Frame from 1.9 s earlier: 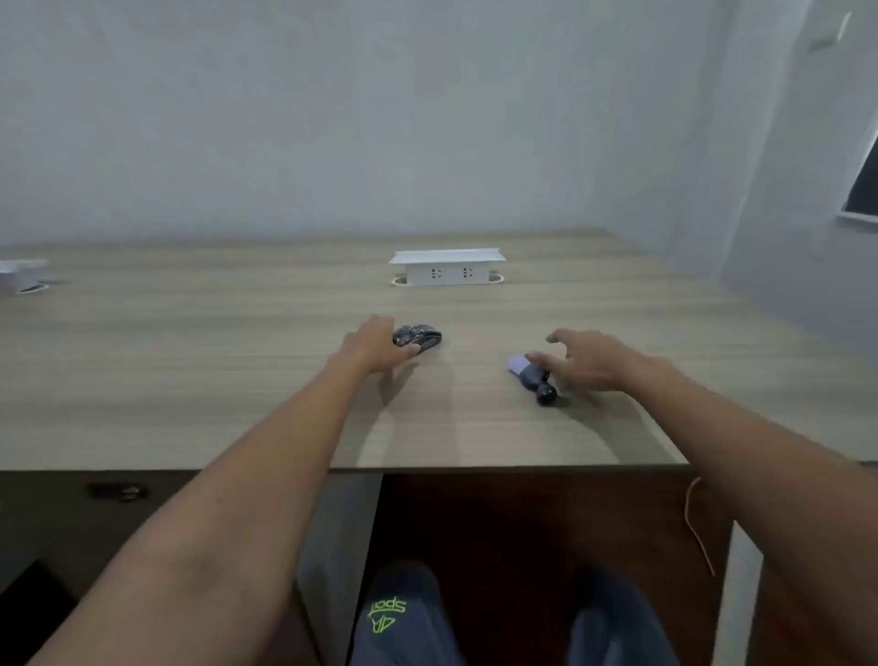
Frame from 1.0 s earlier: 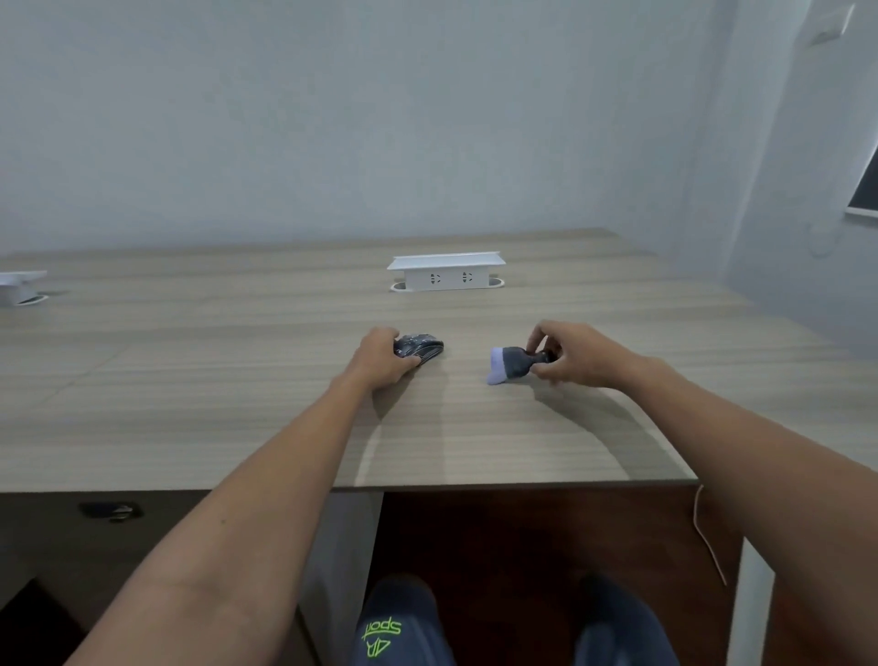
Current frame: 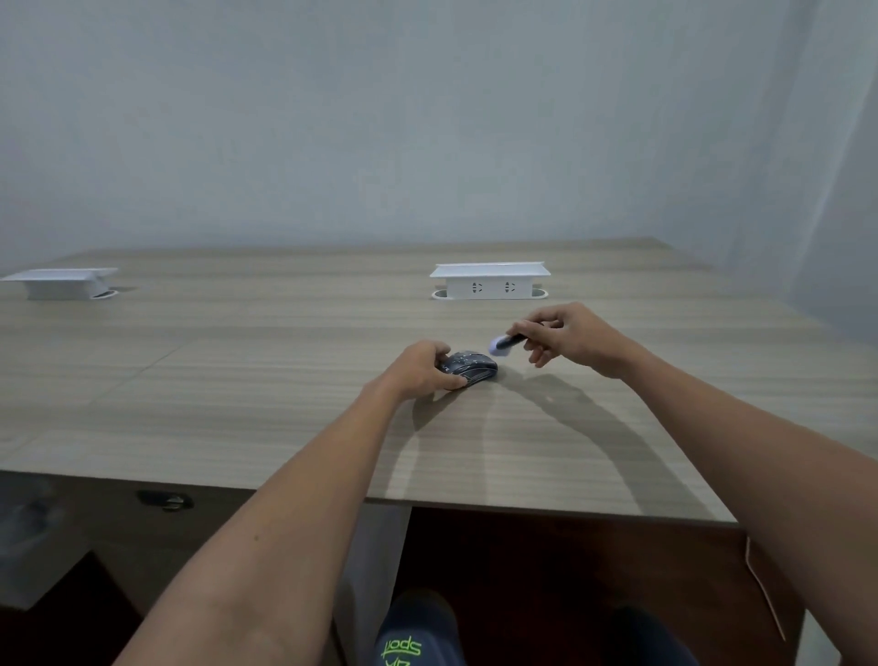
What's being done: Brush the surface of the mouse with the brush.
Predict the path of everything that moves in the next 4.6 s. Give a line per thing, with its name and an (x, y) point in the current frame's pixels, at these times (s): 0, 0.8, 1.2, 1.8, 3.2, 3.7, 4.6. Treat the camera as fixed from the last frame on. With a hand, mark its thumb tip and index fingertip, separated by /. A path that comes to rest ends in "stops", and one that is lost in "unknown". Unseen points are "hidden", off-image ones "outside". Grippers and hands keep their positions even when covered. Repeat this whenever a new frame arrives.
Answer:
dark brush with lavender bristles: (512, 339) (512, 344) (508, 348) (493, 344) (514, 346) stops
left hand: (464, 385)/(452, 366) (472, 390)/(453, 354) (474, 392)/(466, 375) stops
right hand: (519, 326)/(512, 336) (526, 327)/(523, 326) (515, 331)/(515, 336) (501, 326)/(506, 341) (513, 331)/(527, 345) stops

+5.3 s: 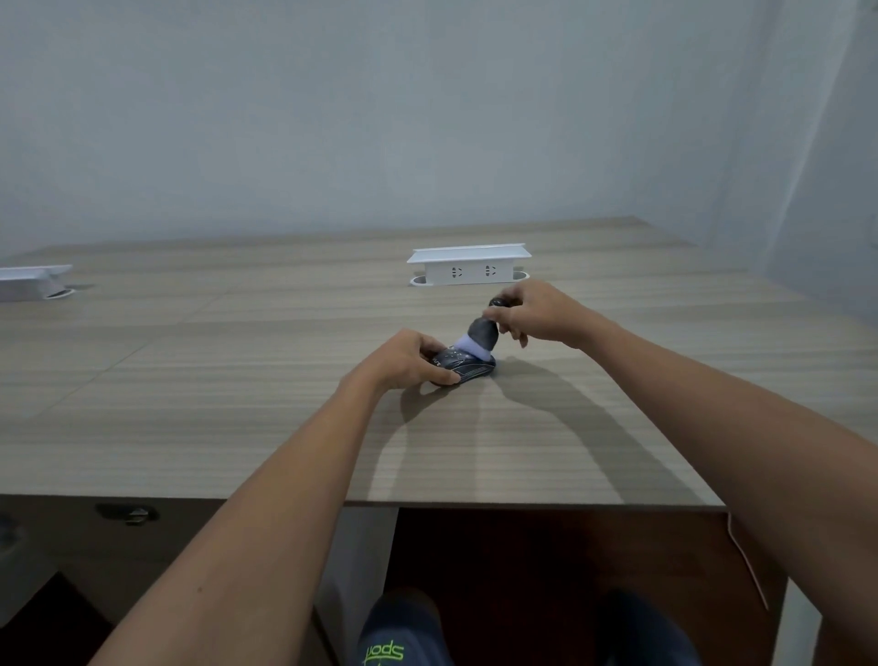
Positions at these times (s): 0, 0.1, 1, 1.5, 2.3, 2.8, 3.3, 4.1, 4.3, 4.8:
dark brush with lavender bristles: (484, 331) (499, 336) (483, 332) (484, 332) (502, 336) (503, 336) (499, 333) (470, 324) (496, 333) (499, 334)
right hand: (491, 310)/(495, 324) (505, 317)/(509, 329) (491, 315)/(498, 329) (494, 317)/(496, 330) (503, 321)/(506, 336) (509, 323)/(511, 340) (499, 318)/(506, 335) (477, 304)/(483, 322) (498, 316)/(506, 331) (508, 316)/(512, 334)

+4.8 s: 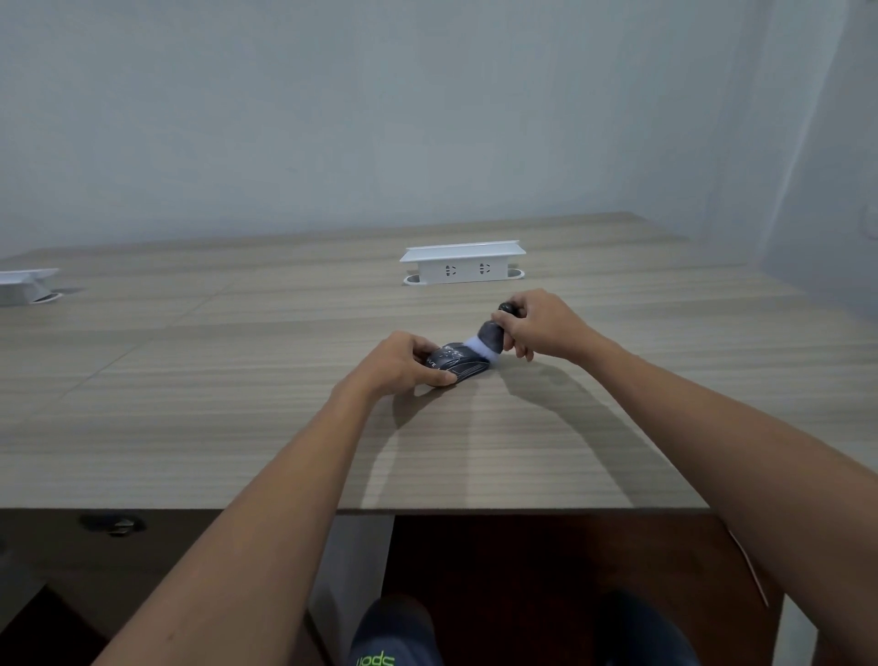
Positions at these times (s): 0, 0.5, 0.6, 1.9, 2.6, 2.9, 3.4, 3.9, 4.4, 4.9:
dark brush with lavender bristles: (492, 334) (491, 335) (493, 335) (489, 343) (493, 349) (497, 349) (492, 350) (482, 352) (472, 354) (473, 349)
left hand: (452, 381)/(448, 364) (452, 381)/(447, 363) (453, 382)/(447, 364) (447, 362)/(443, 357) (452, 357)/(444, 357) stops
right hand: (501, 314)/(506, 333) (499, 314)/(504, 333) (501, 316)/(507, 334) (500, 336)/(496, 358) (503, 348)/(507, 369) (506, 352)/(509, 370) (504, 351)/(493, 366) (497, 346)/(489, 363) (488, 341)/(485, 357) (490, 346)/(478, 366)

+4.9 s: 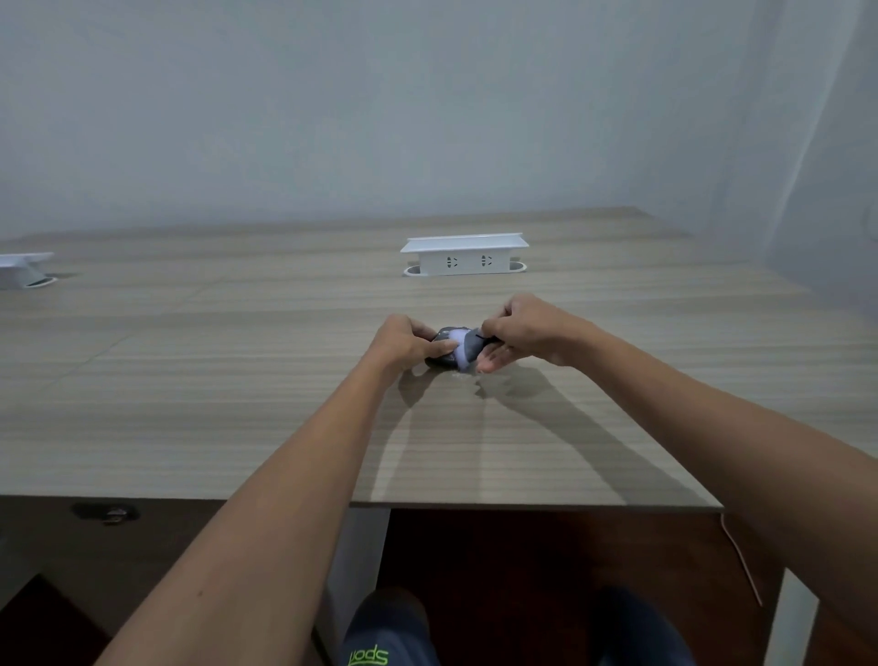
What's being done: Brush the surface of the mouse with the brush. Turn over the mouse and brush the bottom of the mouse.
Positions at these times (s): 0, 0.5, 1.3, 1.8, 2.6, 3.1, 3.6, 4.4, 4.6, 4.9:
dark brush with lavender bristles: (475, 342) (483, 334) (468, 334) (477, 330) (490, 316) (478, 320) (459, 308) (444, 316) stops
left hand: (452, 348)/(442, 348) (452, 349)/(442, 347) (452, 346)/(440, 343) (450, 347)/(441, 346) (427, 354)/(424, 335) (435, 361)/(437, 321) (424, 368)/(424, 326) (434, 367)/(425, 347) (434, 367)/(432, 347) (433, 366)/(423, 343)
right hand: (492, 339)/(480, 359) (498, 329)/(489, 344) (481, 329)/(468, 350) (492, 326)/(486, 346) (501, 295)/(502, 306) (483, 299)/(486, 309) (468, 289)/(469, 304) (444, 300)/(457, 311) stops

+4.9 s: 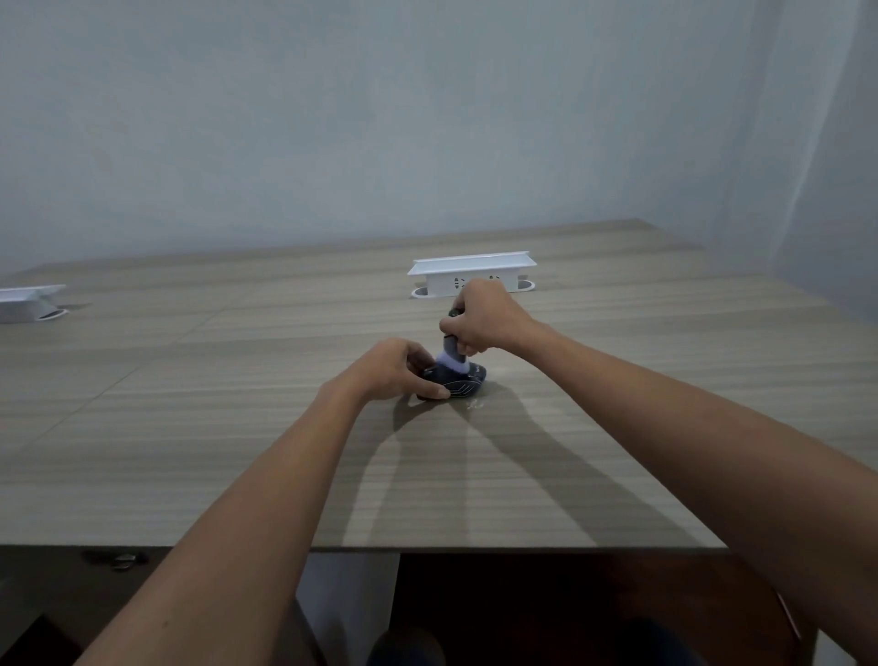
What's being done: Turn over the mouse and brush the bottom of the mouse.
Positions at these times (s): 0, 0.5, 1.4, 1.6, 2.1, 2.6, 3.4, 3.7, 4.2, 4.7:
dark brush with lavender bristles: (454, 345) (454, 348) (464, 355) (480, 348) (470, 346) (440, 343) (438, 343) (460, 335) (470, 340) (483, 343)
left hand: (446, 394)/(435, 369) (446, 395)/(435, 371) (450, 395)/(425, 381) (450, 395)/(426, 382) (453, 394)/(425, 386) (450, 397)/(445, 379) (450, 396)/(429, 378) (445, 395)/(422, 371) (450, 379)/(438, 376) (444, 369)/(434, 372)
right hand: (456, 326)/(466, 342) (461, 326)/(467, 343) (472, 332)/(478, 349) (488, 333)/(496, 351) (478, 334)/(482, 350) (436, 331)/(449, 338) (429, 340)/(436, 334) (456, 331)/(477, 332) (472, 330)/(476, 337) (493, 338)/(500, 351)

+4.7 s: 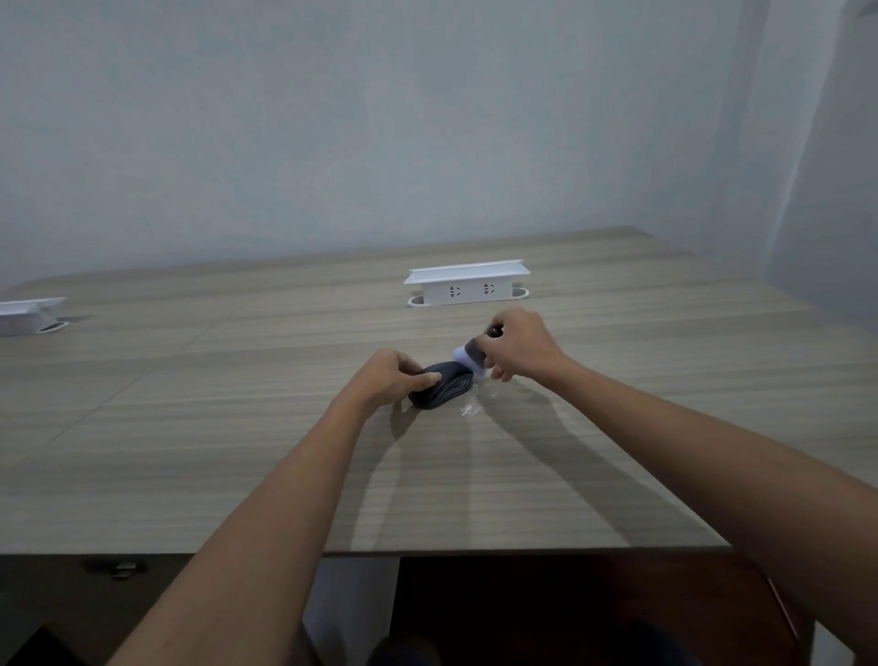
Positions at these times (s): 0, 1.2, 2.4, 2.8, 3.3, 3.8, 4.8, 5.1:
dark brush with lavender bristles: (477, 350) (474, 362) (470, 367) (461, 366) (465, 354) (465, 351) (447, 340) (467, 345)
right hand: (487, 345)/(494, 358) (484, 364)/(482, 379) (479, 365)/(474, 371) (472, 357)/(472, 365) (470, 361)/(465, 367) (477, 341)/(477, 356) (451, 332)/(464, 341) (475, 336)/(480, 352)

